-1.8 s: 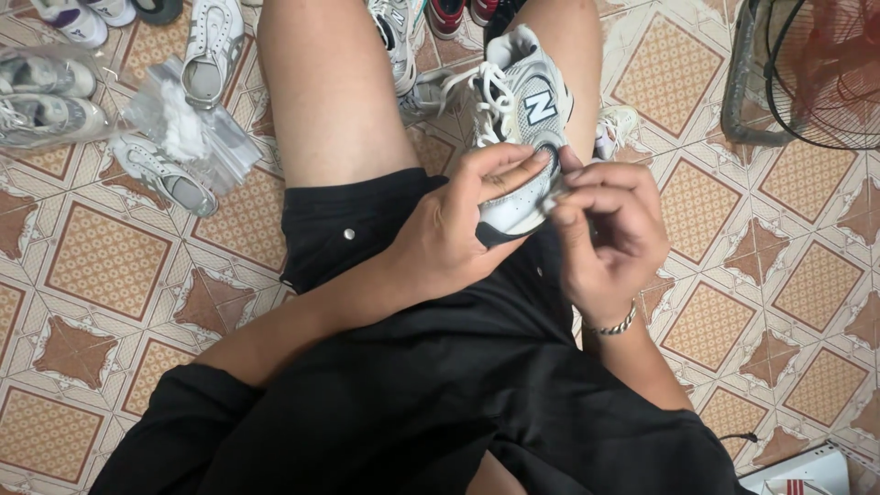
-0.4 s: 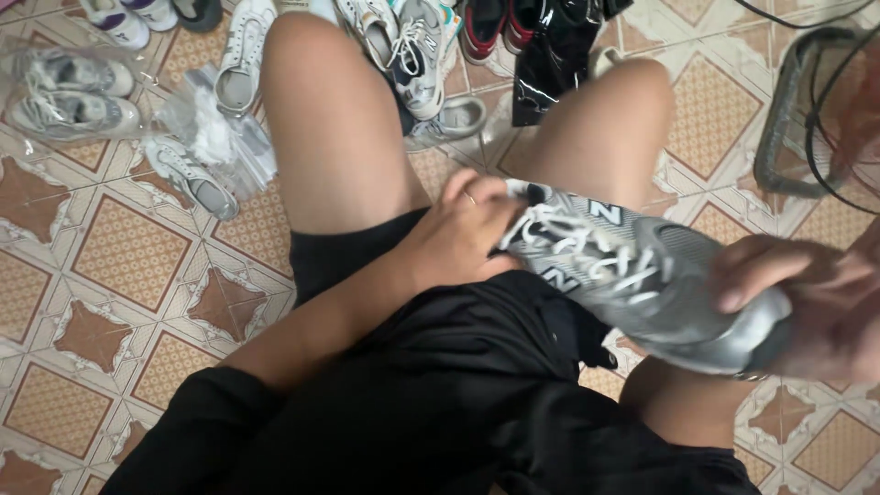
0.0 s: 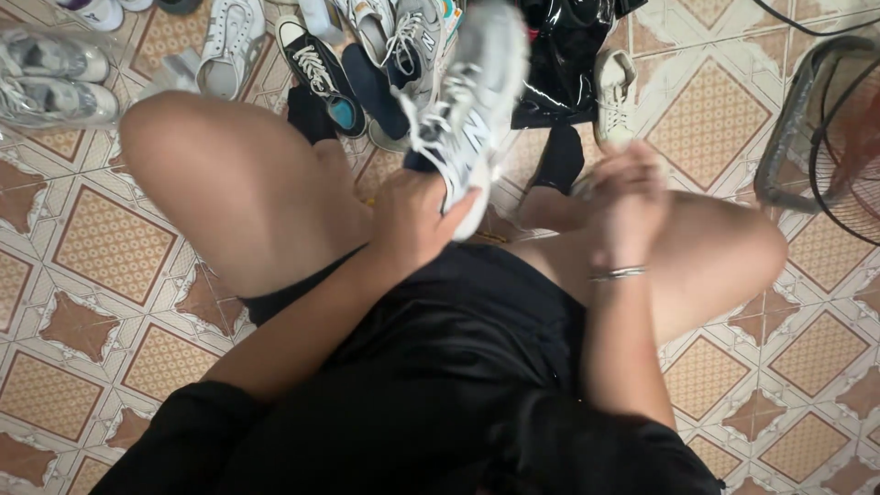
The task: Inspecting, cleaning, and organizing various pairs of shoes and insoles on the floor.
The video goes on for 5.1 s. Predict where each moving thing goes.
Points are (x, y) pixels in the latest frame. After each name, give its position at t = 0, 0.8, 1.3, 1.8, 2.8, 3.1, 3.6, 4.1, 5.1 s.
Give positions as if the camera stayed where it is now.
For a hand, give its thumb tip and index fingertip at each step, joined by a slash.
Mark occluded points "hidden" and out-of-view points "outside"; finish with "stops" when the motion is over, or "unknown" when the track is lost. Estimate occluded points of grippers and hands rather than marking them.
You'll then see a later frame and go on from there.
grey New Balance sneaker: (467, 117) outside outside outside (385, 299) (377, 263) (370, 261) (382, 251) (384, 309)
dark blue insole: (374, 89) (374, 89) (355, 90) (375, 62) outside outside outside outside outside
left hand: (478, 197)/(459, 190) outside outside (287, 4)/outside (471, 383)/(454, 353) (469, 338)/(459, 326) (437, 308)/(452, 286) (419, 288)/(461, 296) (471, 335)/(483, 308)
right hand: (615, 161)/(625, 146) (504, 130)/(509, 125) (377, 147)/(377, 136) (461, 98)/(455, 94) (576, 401)/(623, 395) (522, 371)/(563, 339) (570, 407)/(566, 370) (533, 396)/(543, 391) (582, 403)/(582, 397)

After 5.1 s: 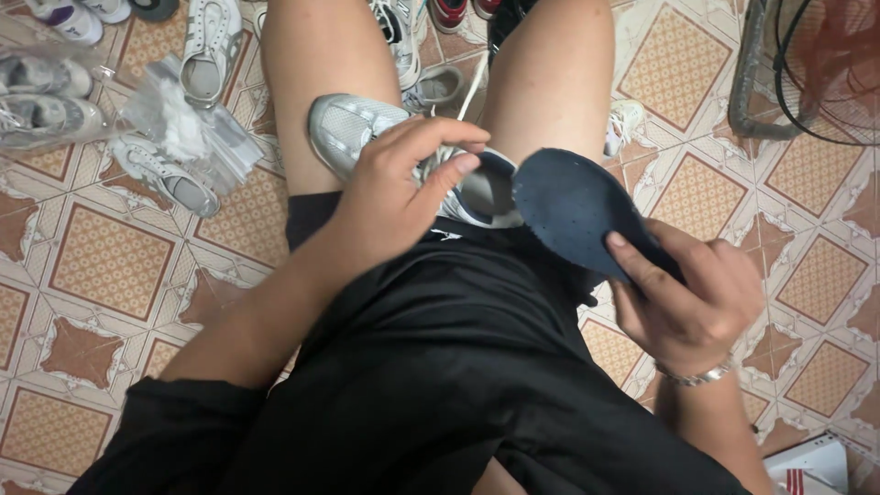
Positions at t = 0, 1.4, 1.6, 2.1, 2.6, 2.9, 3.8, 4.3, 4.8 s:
dark blue insole: (588, 217) (567, 197) (558, 200) (556, 217) (546, 217) (546, 252) (529, 218) (593, 240) (588, 233)
left hand: (478, 171)/(485, 142) (482, 142)/(486, 123) (513, 168)/(510, 127) (500, 184)/(495, 176) (455, 124)/(452, 119) (557, 220)/(564, 201) (469, 142)/(471, 138) (493, 194)/(478, 196) (482, 180)/(481, 182)
right hand: (611, 254)/(607, 233) (581, 253)/(586, 229) (576, 257)/(577, 230) (575, 265)/(578, 241) (569, 267)/(574, 241) (548, 271)/(548, 244) (564, 268)/(565, 242) (583, 271)/(587, 256) (563, 257)/(564, 244)

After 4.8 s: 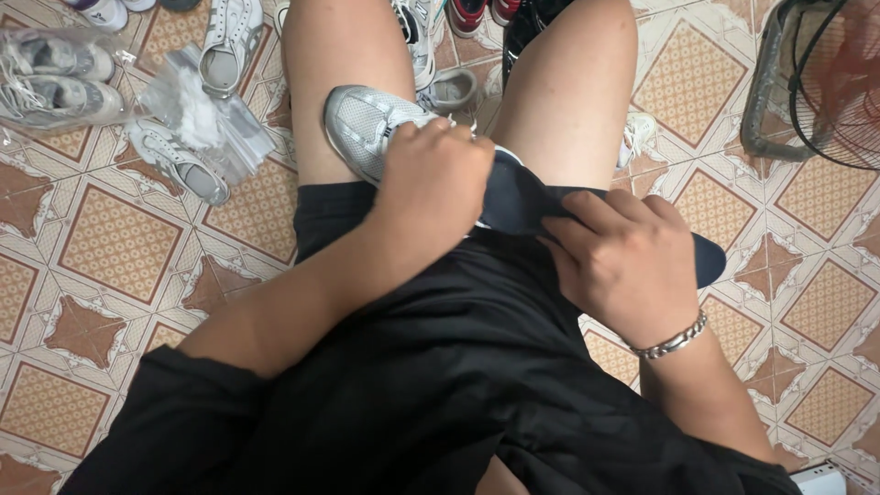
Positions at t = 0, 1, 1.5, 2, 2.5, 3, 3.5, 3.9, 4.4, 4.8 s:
dark blue insole: (577, 220) (576, 203) (558, 217) (536, 214) (542, 245) (544, 183) (584, 224) (550, 216) (580, 209) (526, 208)
left hand: (472, 168)/(472, 170) (509, 196)/(525, 163) (536, 200)/(534, 182) (496, 132)/(506, 118) (531, 229)/(528, 220) (493, 123)/(503, 111) (460, 172)/(456, 183) stops
right hand: (553, 245)/(554, 232) (579, 242)/(593, 223) (557, 258)/(562, 232) (544, 258)/(552, 234) (525, 265)/(554, 251) (557, 240)/(574, 217) (548, 255)/(563, 233) (507, 237)/(521, 225) (481, 217)/(487, 213) (513, 244)/(511, 214)

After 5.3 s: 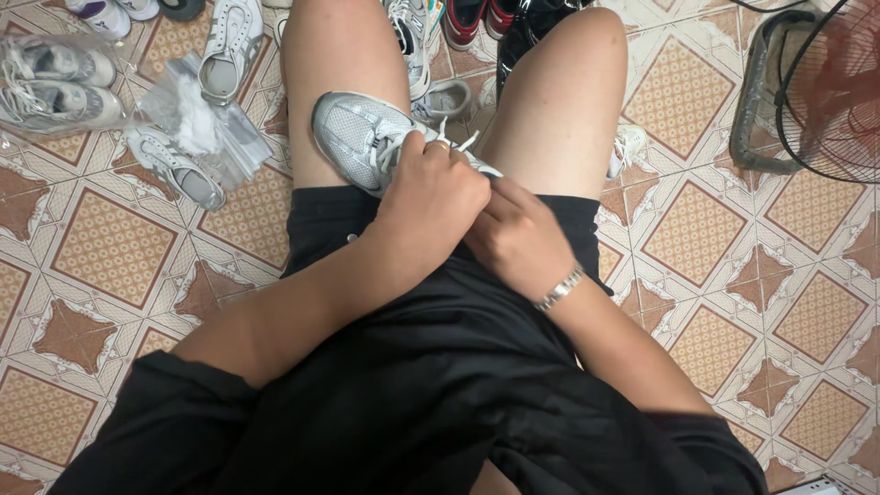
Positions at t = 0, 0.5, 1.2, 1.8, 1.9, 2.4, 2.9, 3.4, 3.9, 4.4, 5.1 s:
grey New Balance sneaker: (381, 143) (360, 147) (361, 133) (378, 169) stops
grey New Balance sneaker: (411, 44) (411, 44) (411, 44) (411, 44) (411, 44) (395, 40) (403, 65) (400, 44) (385, 34) outside outside
dark blue insole: (501, 212) (482, 205) hidden hidden hidden hidden hidden hidden hidden hidden hidden
clear plastic bag: hidden hidden hidden (182, 126) (196, 132) (202, 142) (190, 139) (198, 144) (187, 135) (159, 129) (39, 28)
left hand: (457, 188)/(451, 192) (446, 188)/(442, 179) (404, 161)/(400, 159) (241, 171)/(232, 172) (244, 174)/(233, 176) (237, 163)/(233, 169) (238, 155)/(235, 162) (247, 162)/(241, 165) (237, 145)/(235, 164) (184, 115)/(172, 131) outside
right hand: (474, 225)/(476, 216) (485, 248)/(478, 227) (492, 182)/(496, 182) (488, 105)/(488, 97) (463, 64)/(465, 60) (379, 95)/(382, 70) (379, 68)/(394, 54) (388, 64)/(393, 43) (382, 62)/(387, 39) (434, 67)/(445, 35) (456, 107)/(463, 80)

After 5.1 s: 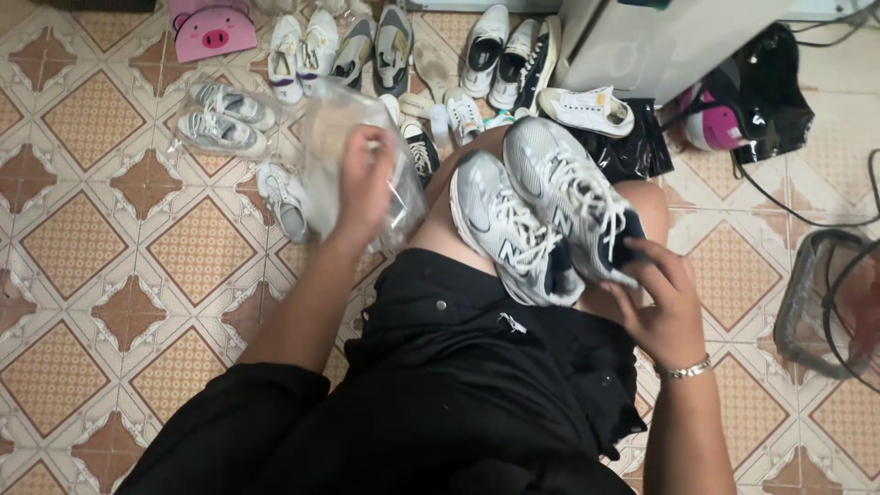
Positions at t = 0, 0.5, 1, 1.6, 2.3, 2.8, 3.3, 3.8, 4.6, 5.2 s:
grey New Balance sneaker: (512, 231) (508, 231) (522, 278) (556, 329) stops
grey New Balance sneaker: (575, 195) (595, 200) (591, 242) (633, 271) stops
dark blue insole: hidden (557, 277) (577, 308) hidden hidden (582, 340) stops
clear plastic bag: (360, 165) (446, 178) (460, 238) (462, 254) (559, 305) (545, 262) (559, 192) (600, 171) (586, 209) (596, 173)
left hand: (389, 141)/(391, 143) (473, 189)/(470, 179) (477, 241)/(471, 220) (469, 179)/(459, 134) (539, 255)/(547, 230) (492, 131)/(479, 101) (572, 305)/(628, 284) (575, 223)/(562, 167) (558, 220)/(559, 187) (522, 164)/(513, 176)
right hand: (609, 286)/(624, 273) (620, 278)/(630, 262) (625, 310)/(622, 296) (512, 340)/(551, 260) (594, 261)/(605, 257) (646, 276)/(640, 270) (694, 189)/(703, 167) (555, 258)/(584, 205) (624, 222)/(612, 221) (646, 209)/(650, 186)

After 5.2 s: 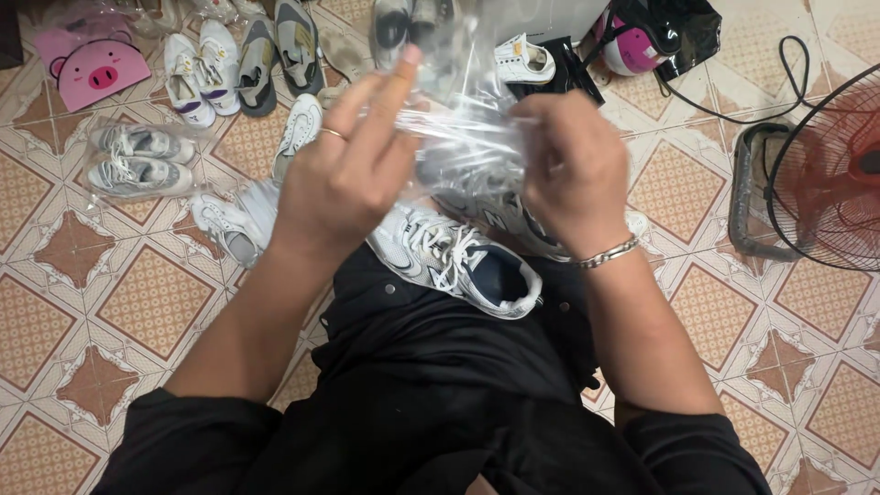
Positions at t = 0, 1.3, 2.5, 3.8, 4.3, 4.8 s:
grey New Balance sneaker: (502, 206) (518, 205) (542, 103) (574, 84) (496, 94) (490, 182)
clear plastic bag: (465, 117) (405, 76) (527, 88) (559, 131) (490, 123) (508, 197)
left hand: (393, 126)/(389, 140) (372, 146)/(409, 49) (504, 232)/(559, 199) (500, 282)/(498, 285) (510, 246)/(497, 209) (424, 214)/(462, 150)
right hand: (526, 141)/(513, 114) (555, 253)/(607, 253) (569, 163)/(572, 157) (595, 128)/(577, 109) (500, 129)/(534, 110) (492, 225)/(498, 193)

